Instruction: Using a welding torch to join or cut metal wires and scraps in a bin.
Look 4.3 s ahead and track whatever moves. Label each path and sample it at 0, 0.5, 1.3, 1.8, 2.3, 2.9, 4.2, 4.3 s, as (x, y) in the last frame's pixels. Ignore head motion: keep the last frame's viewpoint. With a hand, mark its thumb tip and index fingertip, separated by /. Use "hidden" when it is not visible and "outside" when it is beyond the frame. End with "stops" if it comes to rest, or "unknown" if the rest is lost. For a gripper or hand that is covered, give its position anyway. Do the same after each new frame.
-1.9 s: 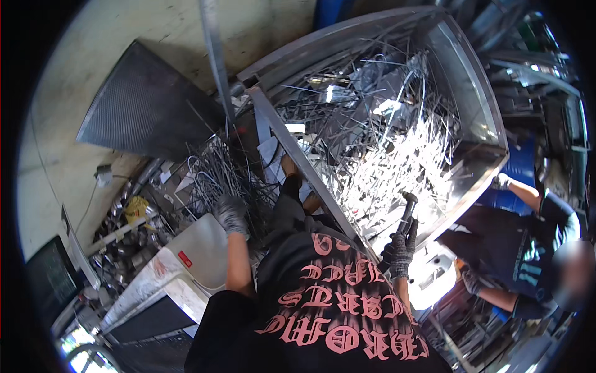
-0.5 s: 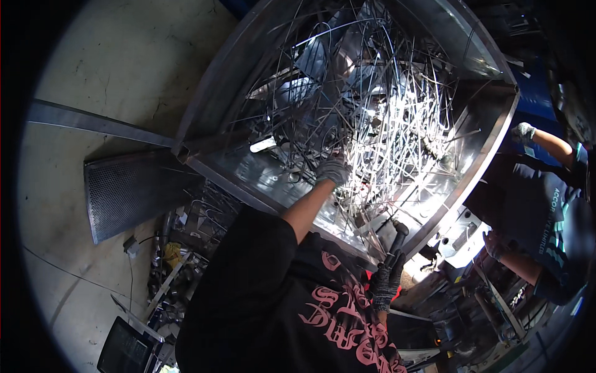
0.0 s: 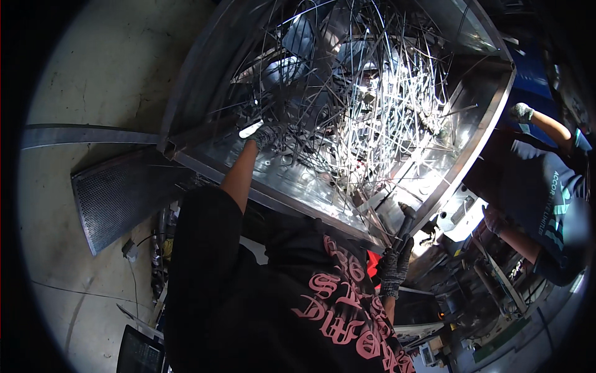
black cutting torch: (401, 235) (392, 225) (399, 214) (418, 231) (417, 250) (359, 236) (307, 190) (306, 191)
long bent metal wire: hidden hidden hidden hidden hidden (146, 223) (195, 197) (195, 197)
left hand: (284, 132)/(286, 123) (243, 178)/(241, 173) (213, 251)/(205, 235) (355, 289)/(369, 263) (376, 30)/(377, 29) (44, 223)/(61, 228) (137, 235)/(140, 225) (137, 236)/(140, 226)
right hand: (392, 250)/(413, 239) (384, 242)/(402, 227) (392, 233)/(409, 216) (405, 255)/(428, 242) (401, 271)/(427, 258) (357, 256)/(371, 236) (313, 202)/(310, 183) (311, 203)/(309, 183)

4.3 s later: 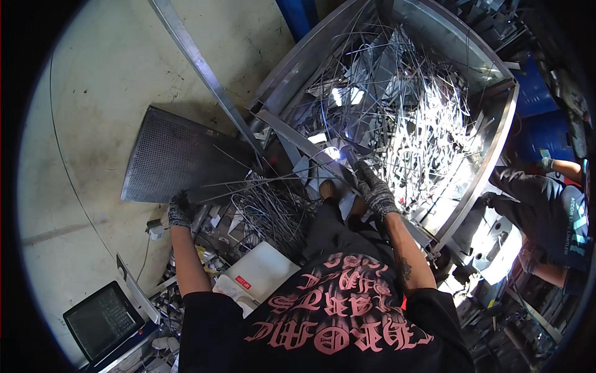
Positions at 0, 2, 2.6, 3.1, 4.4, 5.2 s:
black cutting torch: (359, 171) (409, 178) (406, 168) (430, 181) (472, 259) (459, 203)
long bent metal wire: (250, 182) (253, 193) (280, 245) (306, 210) hidden hidden
looped thin metal strip: hidden hidden hidden hidden (412, 159) (366, 136)
left hand: (181, 191)/(186, 189) (173, 231)/(176, 225) (281, 283)/(274, 288) (301, 237)/(299, 237) (426, 189)/(405, 190) (339, 172)/(325, 173)
right hand: (362, 183)/(362, 165) (409, 193)/(417, 174) (411, 184)/(415, 158) (429, 199)/(438, 177) (467, 264)/(477, 264) (456, 217)/(465, 202)

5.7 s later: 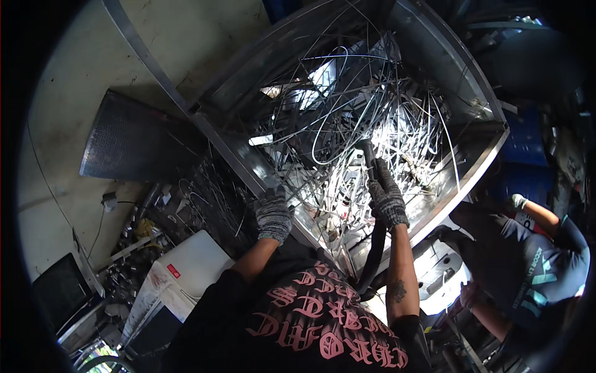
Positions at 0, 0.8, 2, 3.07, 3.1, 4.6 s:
black cutting torch: (372, 168) (354, 179) (340, 184) (336, 185) (336, 185) (352, 177)
looped thin metal strip: (321, 168) (325, 175) (318, 178) stops
left hand: (295, 204)/(275, 189) (307, 198)/(295, 204) stops
right hand: (373, 188)/(379, 167) (358, 191)/(363, 172) (340, 197)/(346, 178) (336, 199)/(342, 180) (336, 199)/(342, 180) (351, 188)/(358, 172)

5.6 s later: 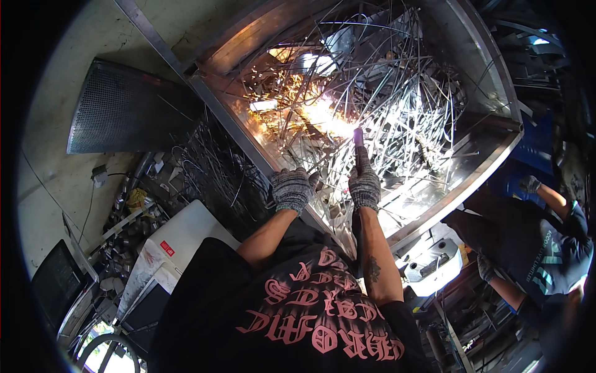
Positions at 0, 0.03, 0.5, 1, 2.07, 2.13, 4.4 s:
black cutting torch: (360, 156) (361, 156) (360, 158) (370, 157) (369, 157) (369, 157) (366, 169)
right hand: (356, 171)/(364, 149) (356, 171)/(364, 149) (356, 172)/(362, 148) (368, 171)/(378, 154) (368, 169)/(376, 153) (369, 169)/(377, 152) (361, 179)/(369, 155)

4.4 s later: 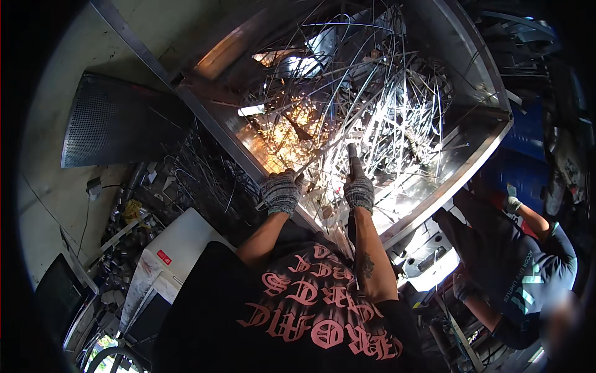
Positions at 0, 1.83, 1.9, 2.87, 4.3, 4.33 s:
black cutting torch: (355, 168) (378, 216) (376, 217) (381, 273) (388, 186) (383, 180)
looped thin metal strip: (317, 157) (197, 190) (193, 189) hidden hidden hidden
long curved thin wire: hidden hidden hidden (375, 24) (177, 71) (177, 76)
left hand: (304, 177)/(291, 177) (193, 202)/(187, 211) (194, 200)/(187, 206) (344, 12)/(326, 5) (62, 193)/(62, 199) (74, 194)/(73, 200)
right hand: (350, 178)/(357, 154) (373, 232)/(389, 216) (370, 232)/(387, 216) (377, 268)/(396, 271) (374, 208)/(402, 190) (371, 203)/(400, 184)

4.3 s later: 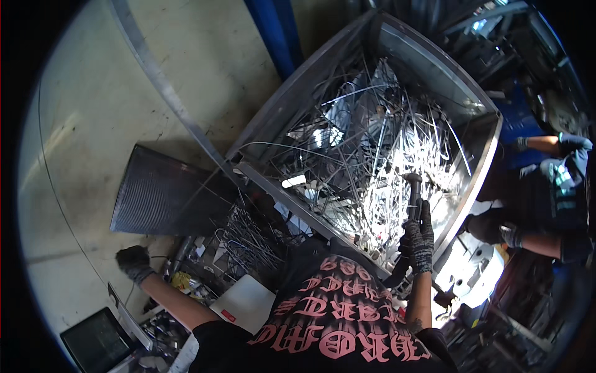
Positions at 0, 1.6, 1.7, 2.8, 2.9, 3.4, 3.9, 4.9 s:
black cutting torch: (413, 204) (302, 187) (302, 187) (293, 193) (301, 190) (313, 202) (347, 182) (432, 273)
long curved thin wire: (231, 157) (258, 217) (258, 217) (255, 219) (267, 211) (242, 247) (270, 264) hidden
left hand: (137, 252)/(136, 257) (223, 289)/(216, 287) (223, 289)/(216, 287) (219, 296)/(213, 293) (231, 287)/(228, 287) (242, 318)/(240, 319) (274, 304)/(281, 303) (344, 187)/(341, 184)
right hand: (410, 224)/(426, 203) (307, 197)/(305, 178) (306, 198)/(305, 178) (299, 205)/(296, 184) (306, 203)/(302, 182) (309, 206)/(310, 188) (349, 197)/(356, 172) (426, 277)/(444, 272)

